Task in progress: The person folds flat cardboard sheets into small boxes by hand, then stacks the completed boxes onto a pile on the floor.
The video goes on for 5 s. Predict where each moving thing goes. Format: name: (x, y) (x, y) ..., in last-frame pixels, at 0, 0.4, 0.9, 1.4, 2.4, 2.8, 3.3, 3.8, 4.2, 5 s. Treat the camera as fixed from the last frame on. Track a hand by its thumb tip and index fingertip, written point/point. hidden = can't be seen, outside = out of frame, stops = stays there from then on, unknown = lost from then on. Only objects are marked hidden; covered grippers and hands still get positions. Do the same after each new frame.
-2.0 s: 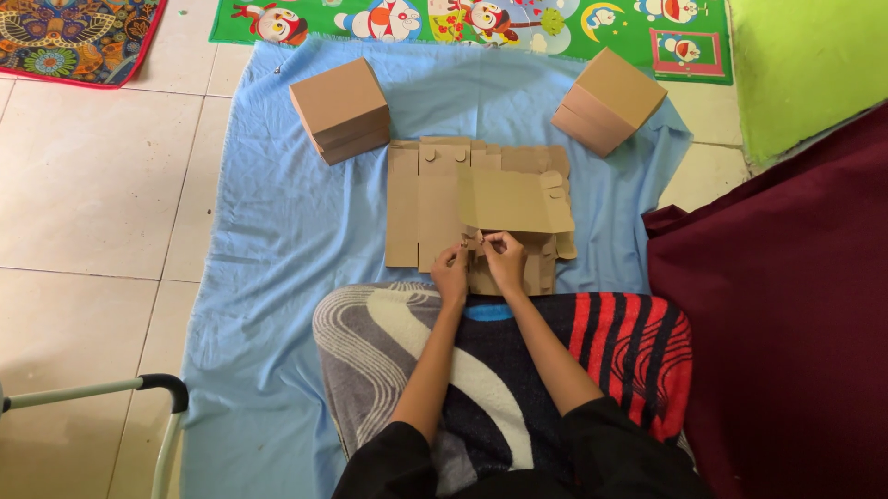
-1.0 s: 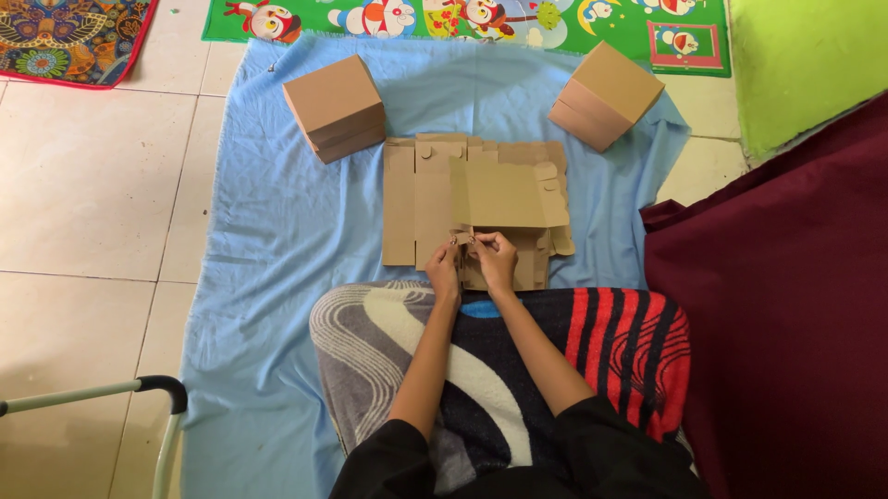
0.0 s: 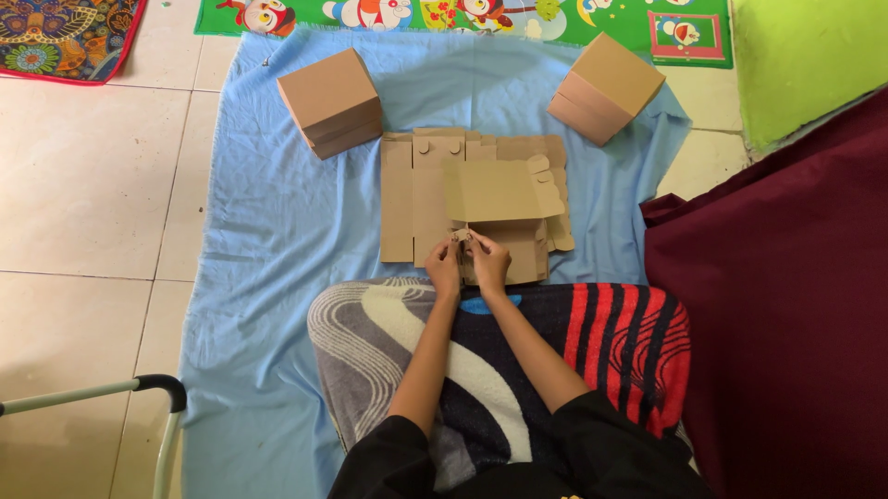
small brown cardboard box with scalloped lid: (499, 220) (499, 221) (497, 222) (496, 223) (497, 220) (493, 216) (498, 205) (482, 221) (472, 235) (468, 231)
left hand: (453, 236)/(457, 238) (454, 242)/(448, 242) (454, 240)/(450, 241) (454, 242)/(454, 242) (458, 239)/(457, 238) (464, 246)/(457, 231) (457, 237)/(458, 220) (445, 228)/(435, 208) (521, 251)/(500, 246) (501, 250)/(503, 244)
right hand: (471, 240)/(471, 229) (470, 240)/(469, 229) (469, 243)/(472, 229) (463, 245)/(475, 234) (470, 240)/(468, 241) (518, 210)/(533, 190) (544, 177)/(562, 163) (540, 200)/(532, 199) (523, 232)/(517, 217) (526, 238)/(525, 236)

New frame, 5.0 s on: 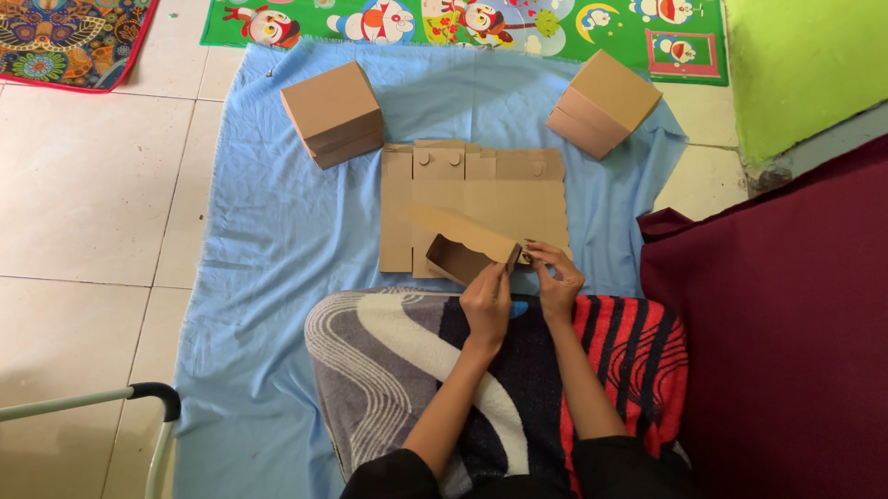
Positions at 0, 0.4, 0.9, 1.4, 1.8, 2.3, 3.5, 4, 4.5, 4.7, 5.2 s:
small brown cardboard box with scalloped lid: (470, 247) (469, 247) (468, 247) (470, 244) (470, 244) (471, 242) (482, 245) (486, 234) (480, 235) (480, 235) (492, 238)
left hand: (503, 266)/(505, 261) (508, 267)/(517, 261) (508, 265)/(519, 262) (502, 265)/(511, 260) (502, 265)/(509, 258) (507, 269)/(513, 253) (467, 252)/(462, 234) (451, 223)/(422, 193) (428, 219)/(424, 206) (431, 222)/(430, 213) (440, 230)/(444, 230)
right hand: (528, 255)/(527, 253) (523, 257)/(524, 255) (523, 259)/(522, 255) (521, 264)/(516, 257) (522, 266)/(523, 261) (520, 264)/(522, 258) (525, 249)/(534, 223) (546, 215)/(548, 196) (536, 216)/(536, 186) (517, 248)/(536, 229) (448, 233)/(450, 239)

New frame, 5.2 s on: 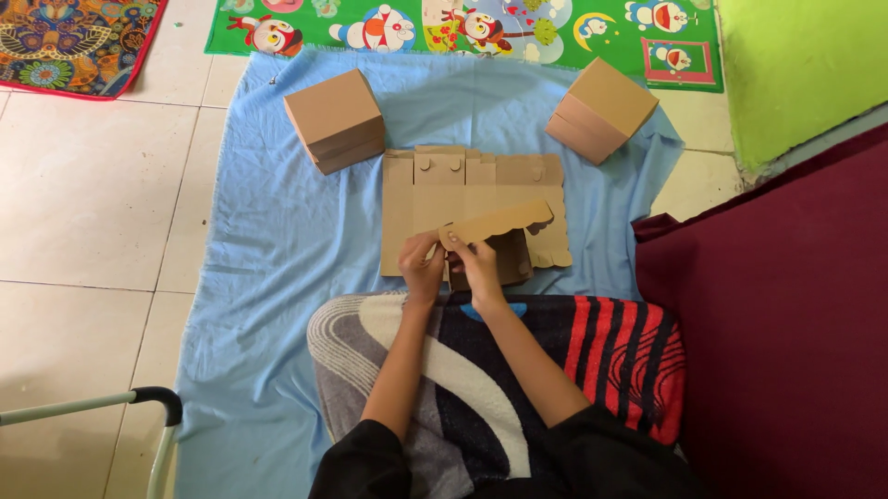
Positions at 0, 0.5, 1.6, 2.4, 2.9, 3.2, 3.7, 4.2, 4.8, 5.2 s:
small brown cardboard box with scalloped lid: (494, 243) (508, 242) (510, 233) (507, 235) (507, 234) (507, 232) (509, 232) (507, 230) (502, 230) (500, 231)
left hand: (443, 234)/(447, 235) (452, 237)/(458, 238) (461, 242)/(460, 238) (459, 242)/(457, 239) (459, 242)/(458, 240) (460, 242)/(459, 239) (460, 247)/(457, 240) (465, 248)/(453, 225) (466, 241)/(451, 220) (470, 241)/(446, 211)
right hand: (450, 237)/(452, 243) (471, 253)/(474, 260) (475, 245)/(473, 239) (476, 250)/(472, 241) (469, 247)/(471, 240) (468, 245)/(470, 239) (484, 247)/(487, 232) (477, 254)/(484, 231) (466, 275)/(474, 236) (508, 254)/(519, 228)

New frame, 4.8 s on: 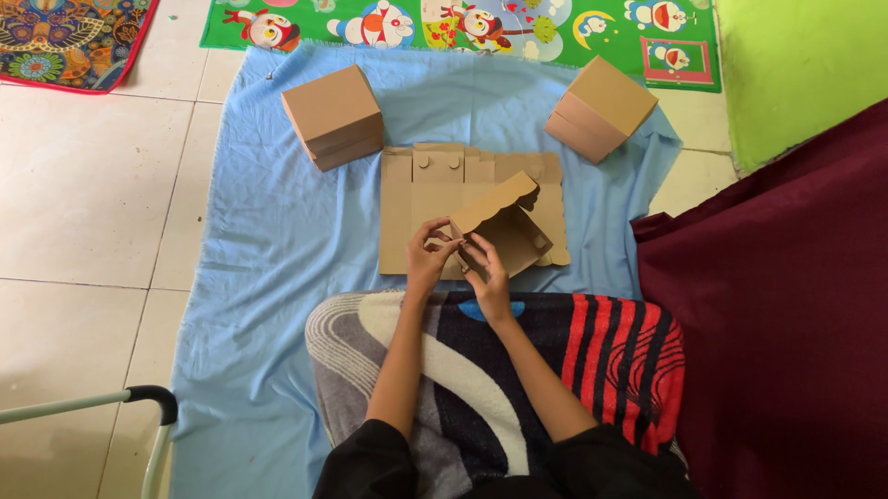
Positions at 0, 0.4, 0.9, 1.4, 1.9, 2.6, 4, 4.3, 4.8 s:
small brown cardboard box with scalloped lid: (499, 227) (497, 228) (494, 237) (499, 238) (491, 231) (483, 231) (483, 236) stops
left hand: (463, 239)/(448, 218) (468, 238)/(443, 209) (446, 239)/(444, 212) (447, 233)/(453, 209) (442, 225)/(448, 196) (437, 254)/(454, 221) (441, 265)/(456, 223) (456, 248)/(453, 226) (451, 254)/(451, 224)
right hand: (464, 273)/(471, 233) (506, 251)/(516, 225) (540, 221)/(536, 192) (557, 221)/(546, 194) (543, 227)/(538, 203) (524, 262)/(517, 235) (520, 274)/(511, 242) (515, 258)/(514, 237) (512, 258)/(515, 238)

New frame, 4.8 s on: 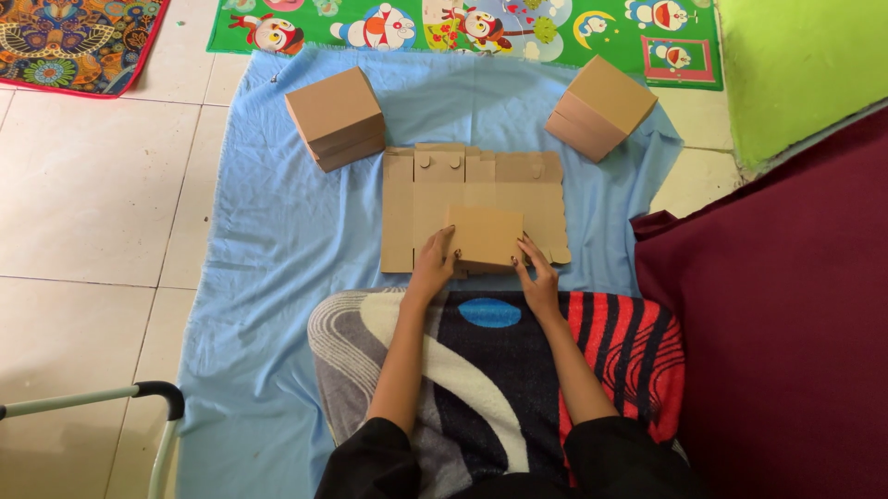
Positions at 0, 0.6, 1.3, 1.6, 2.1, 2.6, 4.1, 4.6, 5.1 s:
small brown cardboard box with scalloped lid: (486, 238) (485, 241) (492, 232) (492, 235) (486, 242) (486, 242) (490, 236) (561, 178) (638, 78)
left hand: (453, 255)/(452, 225) (455, 258)/(445, 232) (469, 246)/(455, 219) (473, 248)/(456, 214) (464, 232)/(445, 209) (466, 233)/(445, 210) (448, 233)/(443, 215) (434, 254)/(394, 232) (430, 253)/(392, 234)
right hand: (514, 258)/(517, 238) (511, 260)/(519, 246) (524, 255)/(525, 240) (526, 257)/(526, 237) (521, 262)/(520, 244) (517, 258)/(516, 237) (527, 254)/(527, 233) (597, 212)/(589, 210) (678, 95)/(658, 102)

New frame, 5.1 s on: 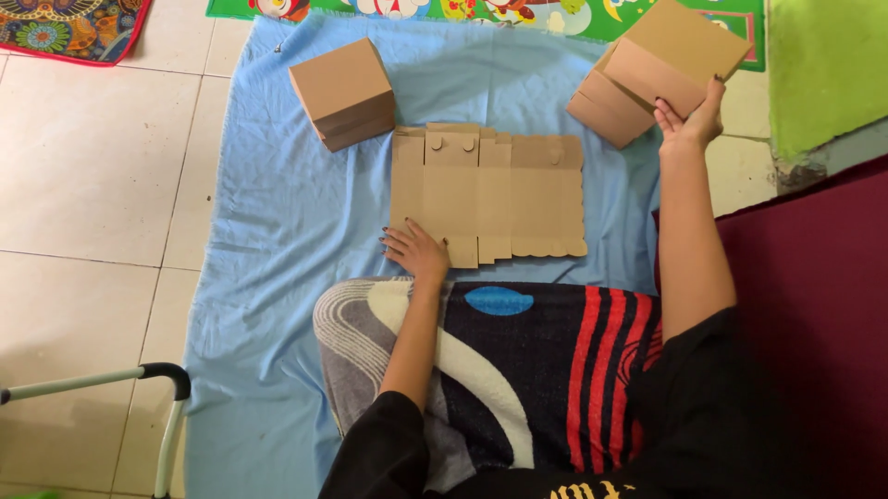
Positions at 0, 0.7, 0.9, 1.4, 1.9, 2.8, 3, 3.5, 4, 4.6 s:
small brown cardboard box with scalloped lid: (676, 58) (662, 55) (660, 54) (659, 53) (660, 60) stops
left hand: (442, 240)/(404, 220) (443, 239)/(406, 220) (442, 238)/(406, 220) (442, 237)/(406, 220) (442, 238)/(407, 221) (420, 244)/(405, 234) (418, 246)/(399, 224) (412, 236)/(412, 242) (410, 240)/(412, 239) (423, 244)/(413, 237)
right hand: (719, 77)/(695, 84) (689, 71)/(692, 94) (687, 71)/(688, 96) (688, 78)/(688, 98) (694, 80)/(696, 105) (511, 283)/(516, 253) (511, 281)/(518, 253) (510, 281)/(515, 253) (508, 281)/(515, 252) (510, 272)/(515, 257)

